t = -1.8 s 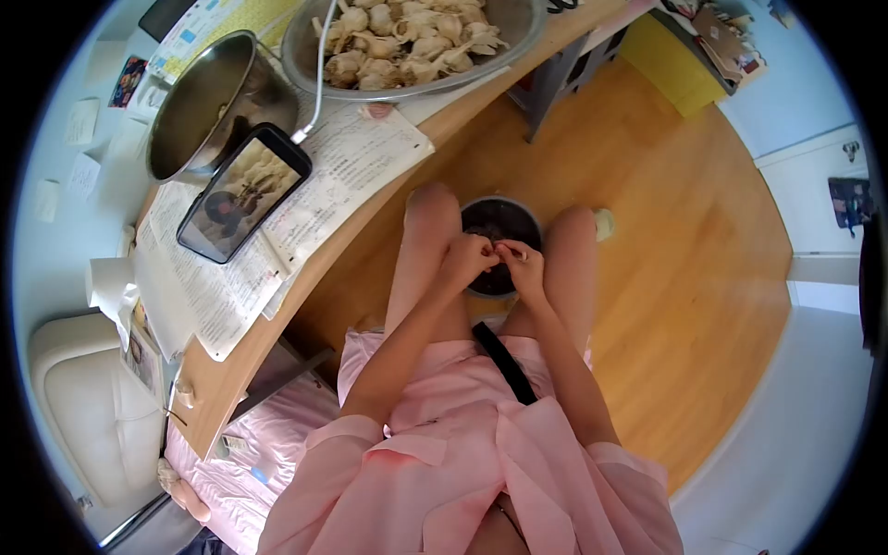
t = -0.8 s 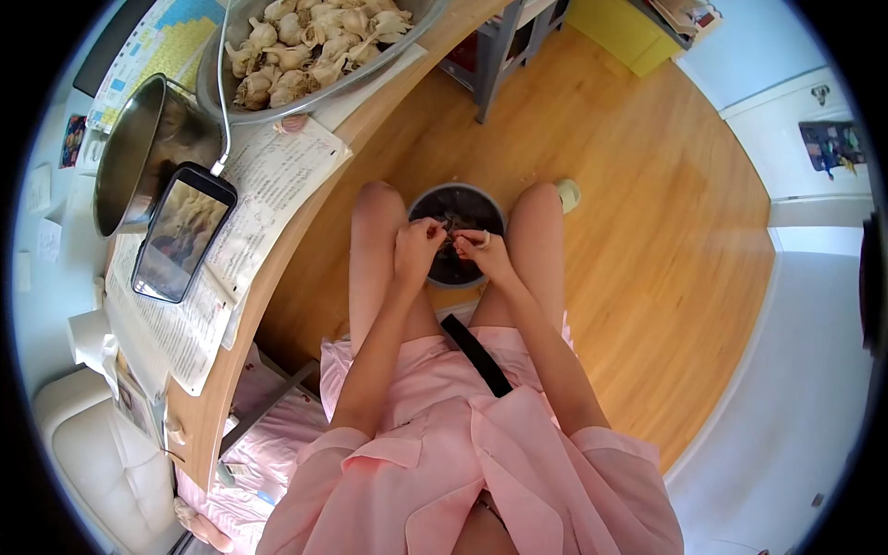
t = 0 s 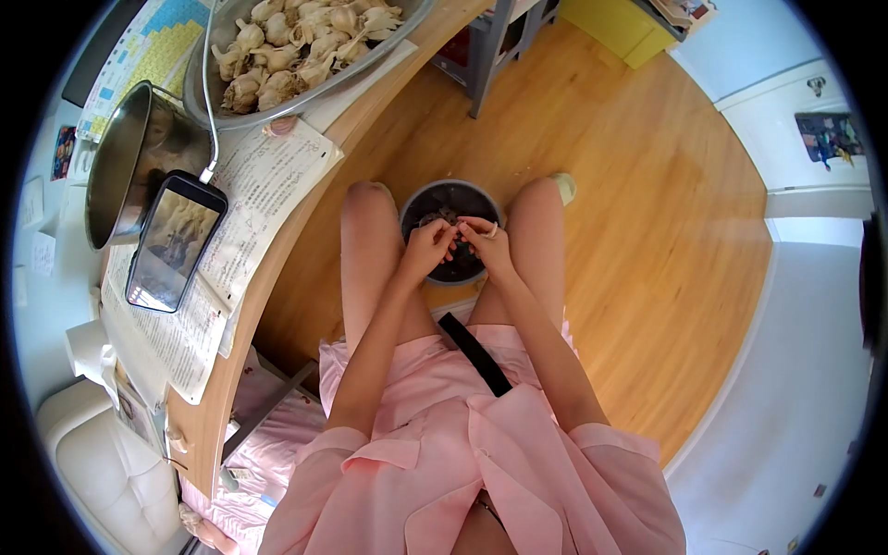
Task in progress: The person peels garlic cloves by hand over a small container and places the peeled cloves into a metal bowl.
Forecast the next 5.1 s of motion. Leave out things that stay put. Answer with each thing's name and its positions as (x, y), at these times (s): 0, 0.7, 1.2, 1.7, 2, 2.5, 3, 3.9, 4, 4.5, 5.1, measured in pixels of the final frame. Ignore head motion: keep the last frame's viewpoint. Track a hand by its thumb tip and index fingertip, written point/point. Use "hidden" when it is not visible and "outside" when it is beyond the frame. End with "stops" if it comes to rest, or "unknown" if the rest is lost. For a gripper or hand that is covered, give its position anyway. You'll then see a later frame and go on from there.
left hand: (455, 230)/(454, 237) (455, 231)/(448, 234) (449, 227)/(446, 236) (460, 235)/(457, 245) (459, 237)/(453, 244) (455, 240)/(456, 238) (454, 237)/(453, 236) (458, 238)/(453, 237) (456, 234)/(451, 234) (438, 225)/(430, 228) (450, 225)/(458, 220)

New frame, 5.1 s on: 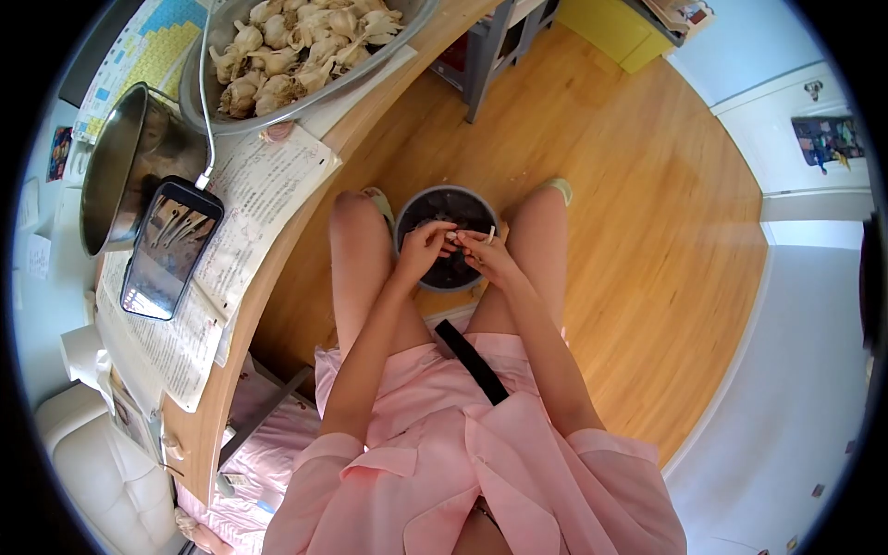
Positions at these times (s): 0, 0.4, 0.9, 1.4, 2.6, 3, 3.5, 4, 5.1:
left hand: (447, 232)/(454, 227) (451, 242)/(451, 237) (450, 240)/(448, 238) (444, 235)/(440, 232) (452, 236)/(450, 233) (452, 237)/(451, 235) (453, 248)/(444, 245) (453, 246)/(444, 249) (455, 233)/(454, 230)

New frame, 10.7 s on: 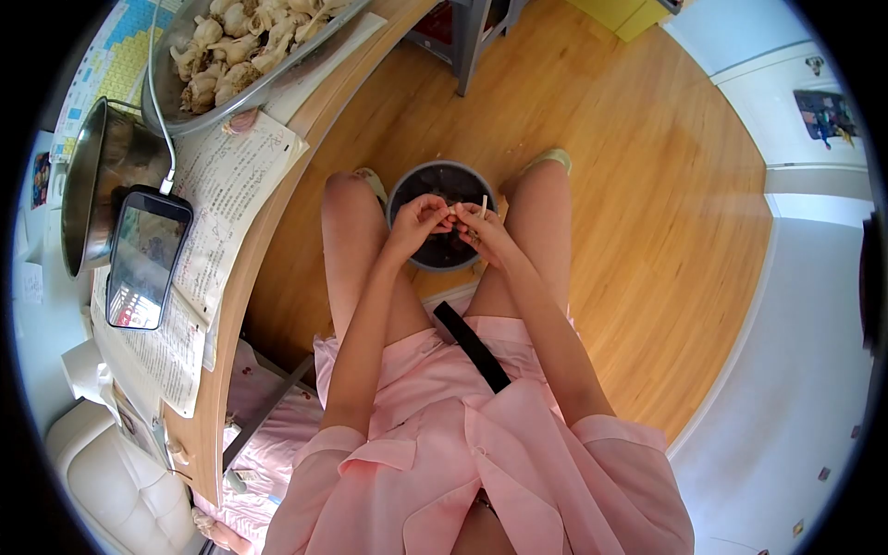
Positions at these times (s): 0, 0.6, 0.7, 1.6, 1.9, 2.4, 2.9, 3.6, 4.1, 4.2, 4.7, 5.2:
garlic clove: (452, 211) (454, 214) (454, 213) (459, 201) (468, 205) (466, 225) (474, 231) (471, 242) (465, 246) (471, 241) (472, 236) (465, 237)
partial garlic bulb with stem: (480, 218) (477, 227) (477, 227) (481, 226) (490, 232) (495, 246) (517, 251) (516, 257) (509, 262) (512, 257) (515, 260) (505, 250)
left hand: (446, 210)/(445, 208) (446, 213)/(446, 212) (445, 213)/(446, 212) (435, 210)/(432, 207) (438, 202)/(438, 200) (449, 232)/(453, 218) (456, 241)/(456, 229) (451, 248)/(452, 238) (447, 252)/(444, 244) (447, 252)/(446, 240) (449, 244)/(452, 225) (444, 245)/(442, 242)
right hand: (460, 206)/(455, 212) (460, 205)/(455, 216) (460, 204)/(455, 214) (471, 199)/(456, 200) (482, 199)/(461, 208) (471, 220)/(460, 228) (471, 243)/(470, 218) (468, 253)/(465, 229) (465, 252)/(461, 233) (468, 250)/(464, 228) (473, 246)/(471, 225) (464, 246)/(463, 228)

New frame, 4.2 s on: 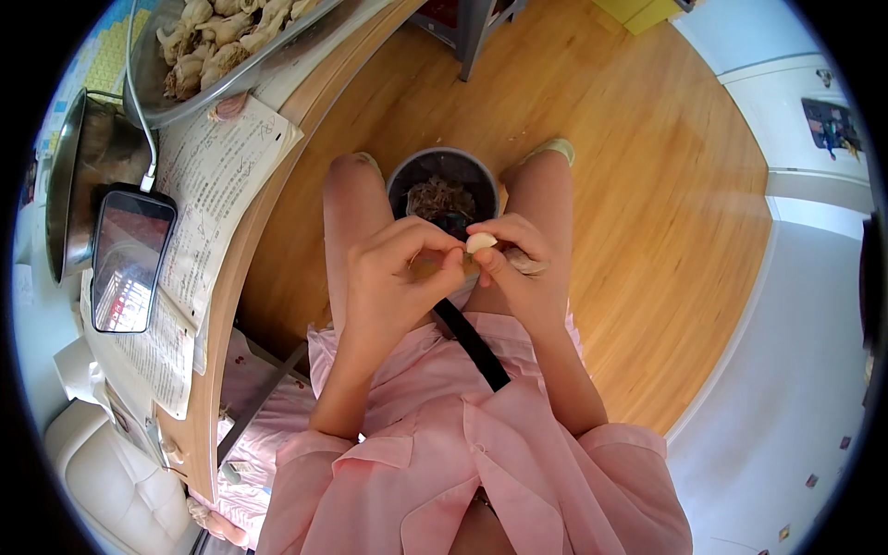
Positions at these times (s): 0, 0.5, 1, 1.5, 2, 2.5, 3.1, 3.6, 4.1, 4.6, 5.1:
garlic clove: (480, 243) (483, 239) (474, 238) (478, 236) (470, 219) (466, 214) (465, 207) (477, 190) (483, 186) (465, 218) (462, 247)
partial garlic bulb with stem: (524, 262) (527, 266) (516, 254) (520, 247) (525, 226) (524, 221) (523, 210) (513, 205) (512, 204) (520, 238) (520, 272)
left hand: (455, 255)/(453, 242) (457, 246)/(461, 227) (450, 246)/(450, 244) (461, 238)/(467, 219) (461, 226)/(458, 208) (454, 214)/(455, 203) (447, 210)/(449, 196) (433, 197)/(432, 190) (422, 197)/(420, 197) (454, 232)/(451, 220) (451, 257)/(443, 256)
right hand: (477, 252)/(474, 229) (482, 249)/(481, 225) (472, 248)/(472, 228) (474, 241)/(483, 221) (476, 222)/(473, 213) (474, 213)/(469, 204) (471, 202)/(466, 196) (491, 181)/(465, 180) (503, 177)/(479, 173) (475, 219)/(470, 201) (471, 252)/(470, 237)

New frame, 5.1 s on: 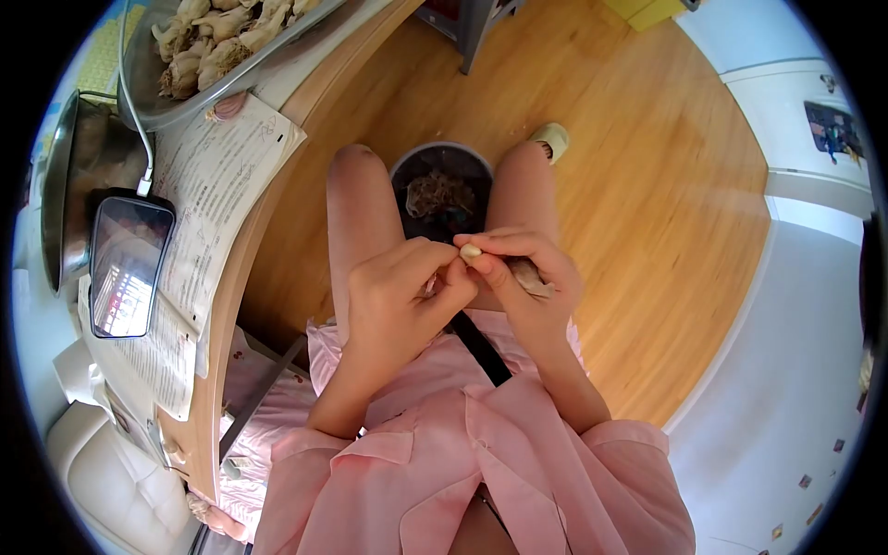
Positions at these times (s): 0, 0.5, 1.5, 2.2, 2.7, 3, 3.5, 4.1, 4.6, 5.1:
garlic clove: (470, 253) (492, 256) (489, 271) (485, 271) (485, 277) (482, 280) (483, 282) (488, 256) (482, 263) (473, 256)
partial garlic bulb with stem: (529, 279) (540, 281) (530, 294) (529, 298) (530, 298) (532, 298) (530, 295) (525, 287) (528, 286) (522, 277)
left hand: (459, 263)/(451, 262) (478, 266)/(476, 240) (482, 285)/(479, 261) (467, 283)/(462, 272) (473, 286)/(468, 273) (467, 293)/(463, 283) (472, 293)/(467, 281) (452, 281)/(450, 276) (458, 273)/(455, 261) (447, 260)/(443, 251)
right hand: (480, 258)/(479, 244) (503, 259)/(495, 238) (500, 276)/(476, 260) (494, 275)/(476, 253) (489, 286)/(471, 255) (484, 286)/(472, 260) (486, 289)/(475, 263) (502, 258)/(484, 243) (493, 269)/(483, 247) (480, 262)/(477, 241)

